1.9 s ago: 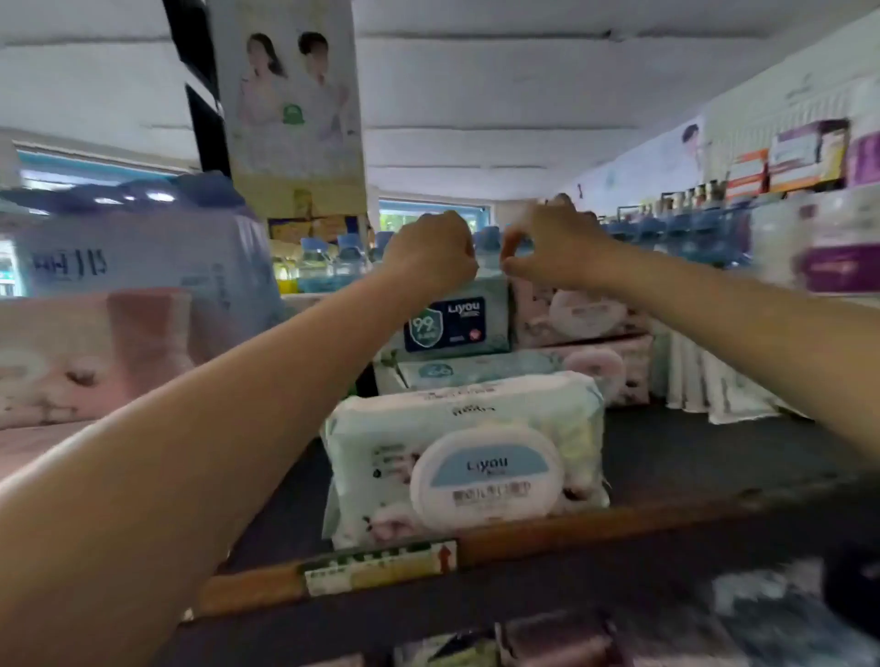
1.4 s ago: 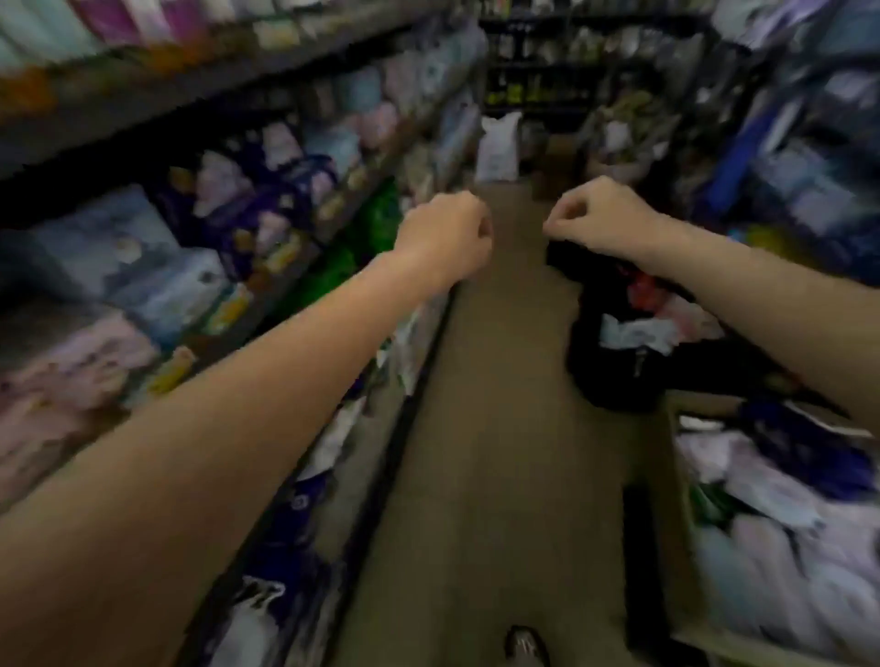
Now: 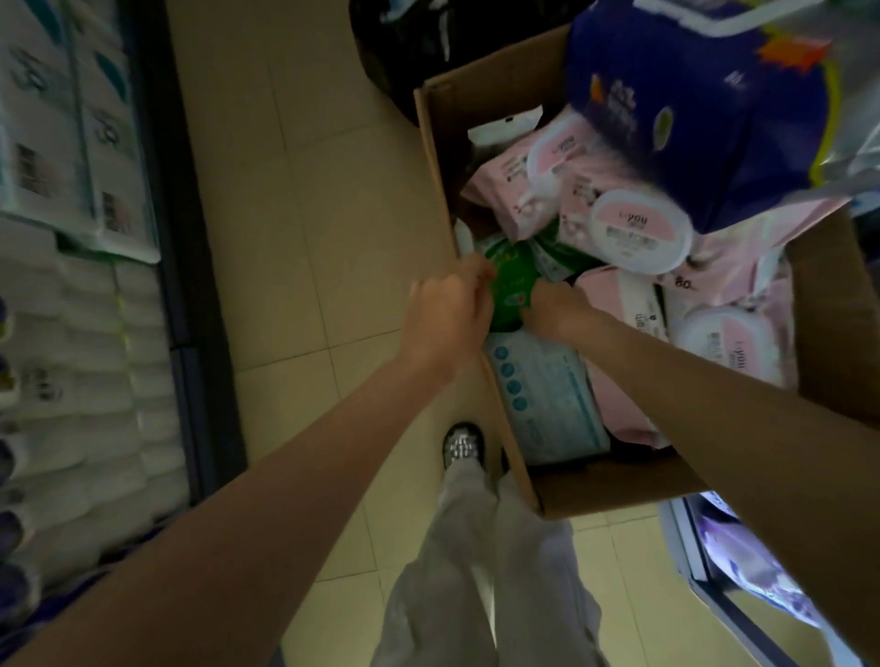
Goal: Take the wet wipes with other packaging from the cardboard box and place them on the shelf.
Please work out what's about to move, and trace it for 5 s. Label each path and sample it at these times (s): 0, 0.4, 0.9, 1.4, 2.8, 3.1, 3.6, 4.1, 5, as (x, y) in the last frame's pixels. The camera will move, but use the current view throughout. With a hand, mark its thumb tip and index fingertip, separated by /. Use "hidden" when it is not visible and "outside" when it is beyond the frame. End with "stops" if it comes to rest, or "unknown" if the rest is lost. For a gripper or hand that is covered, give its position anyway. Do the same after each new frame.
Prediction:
left hand: (478, 287)/(485, 272) (455, 284)/(466, 267) unknown
right hand: (524, 306)/(533, 317) (558, 335)/(569, 328) unknown

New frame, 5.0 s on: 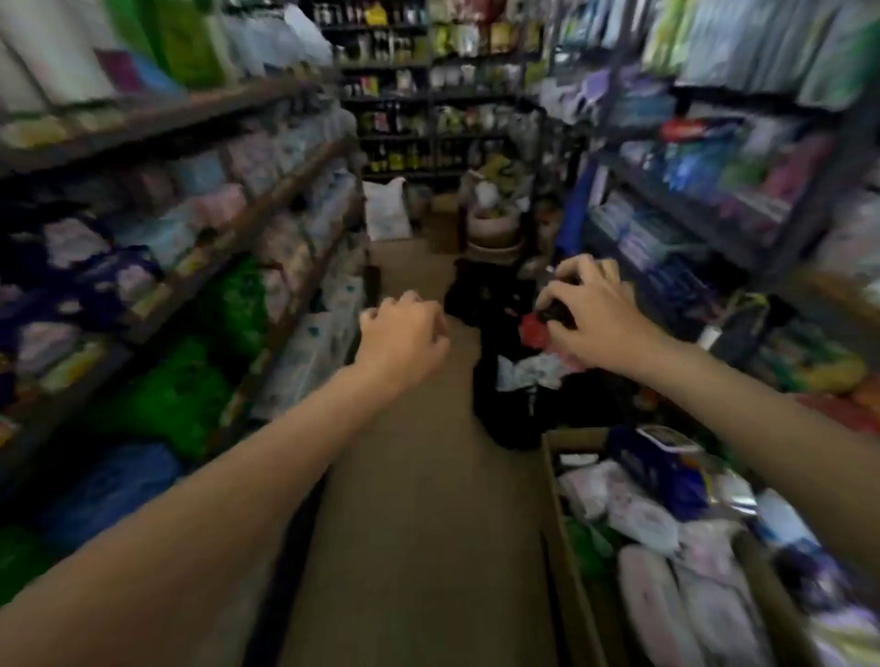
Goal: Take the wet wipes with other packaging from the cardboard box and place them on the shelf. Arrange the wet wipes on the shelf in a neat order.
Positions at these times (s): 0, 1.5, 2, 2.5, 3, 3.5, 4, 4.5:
pink Liyou wipes pack with oval lid: (707, 543) (710, 535) (680, 494) (475, 218) hidden hidden hidden outside
left hand: (442, 330)/(442, 321) (635, 539)/(630, 537) (673, 549)/(653, 471) (450, 327)/(386, 264) unknown
right hand: (545, 318)/(539, 305) (695, 540)/(702, 560) (689, 462)/(711, 464) (486, 218)/(539, 215) outside unknown

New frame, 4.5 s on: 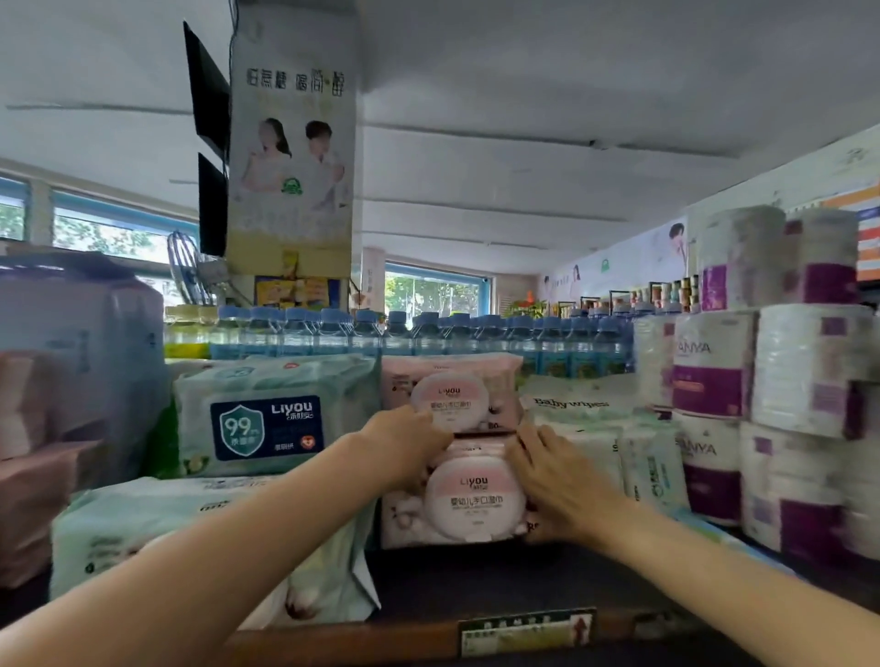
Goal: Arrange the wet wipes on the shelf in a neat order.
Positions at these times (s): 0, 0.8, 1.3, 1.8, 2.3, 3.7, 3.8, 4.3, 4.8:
pink Liyou wipes pack with oval lid: (465, 495) (476, 513) stops
left hand: (420, 472)/(440, 435) outside unknown
right hand: (546, 590)/(534, 473) outside unknown

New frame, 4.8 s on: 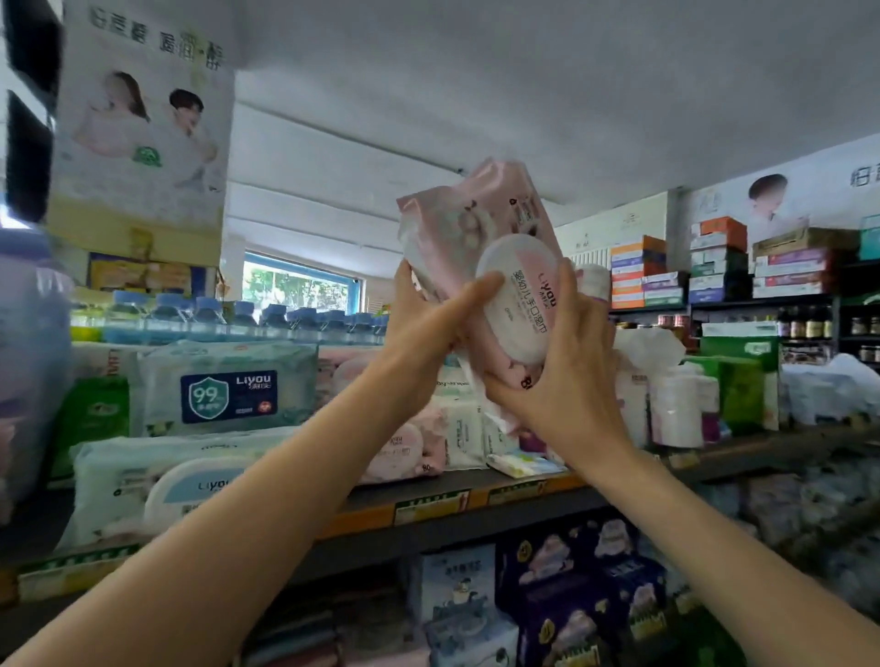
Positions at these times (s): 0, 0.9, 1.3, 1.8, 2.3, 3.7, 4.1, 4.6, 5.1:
pink Liyou wipes pack with oval lid: (492, 282) (390, 377) (364, 384) stops
teal Liyou 99 wipes pack: hidden hidden hidden hidden hidden outside (566, 443) (328, 201) (277, 282)
left hand: (503, 279)/(445, 247) (364, 373)/(363, 351) (433, 395)/(452, 345) unknown
right hand: (472, 371)/(561, 252) (415, 421)/(395, 348) (524, 408)/(536, 355) unknown

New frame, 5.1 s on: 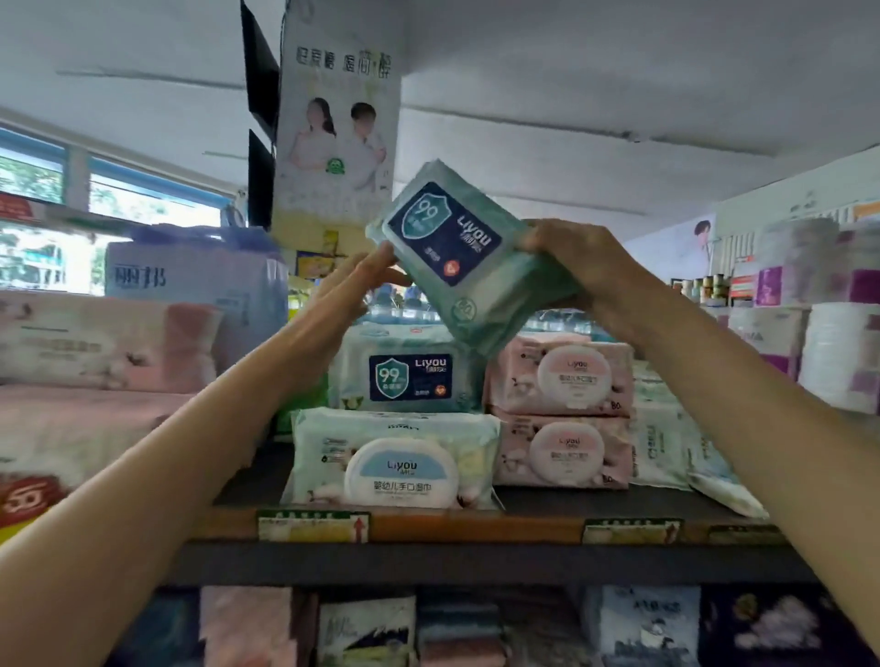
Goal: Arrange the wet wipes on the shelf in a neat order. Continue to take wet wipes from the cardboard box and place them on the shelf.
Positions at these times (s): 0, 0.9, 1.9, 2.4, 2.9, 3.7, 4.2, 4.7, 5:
teal Liyou 99 wipes pack: (474, 257) (407, 371) hidden hidden hidden hidden hidden hidden hidden
left hand: (401, 244)/(414, 264) (389, 368)/(348, 315) unknown
right hand: (506, 238)/(504, 230) (451, 334)/(441, 321) unknown

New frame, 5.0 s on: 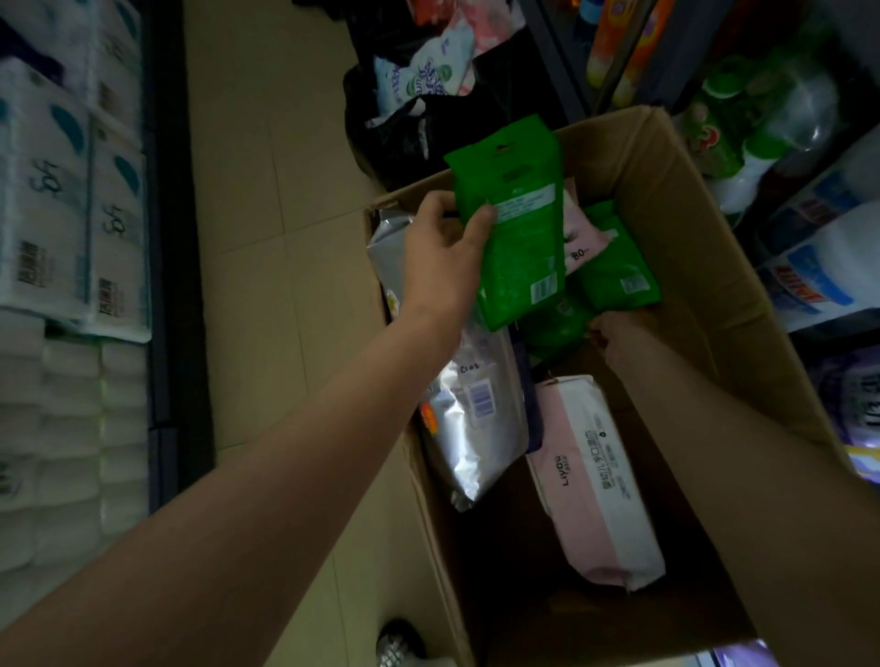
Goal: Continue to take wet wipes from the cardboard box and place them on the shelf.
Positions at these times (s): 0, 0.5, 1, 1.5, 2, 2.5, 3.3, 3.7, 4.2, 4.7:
small green wipes packet: (513, 224) (427, 60) hidden hidden hidden hidden hidden hidden hidden hidden
small green wipes packet: (554, 327) outside hidden hidden hidden hidden hidden hidden hidden hidden
left hand: (487, 206)/(482, 211) outside/(341, 33) unknown
right hand: (583, 322)/(582, 319) outside unknown

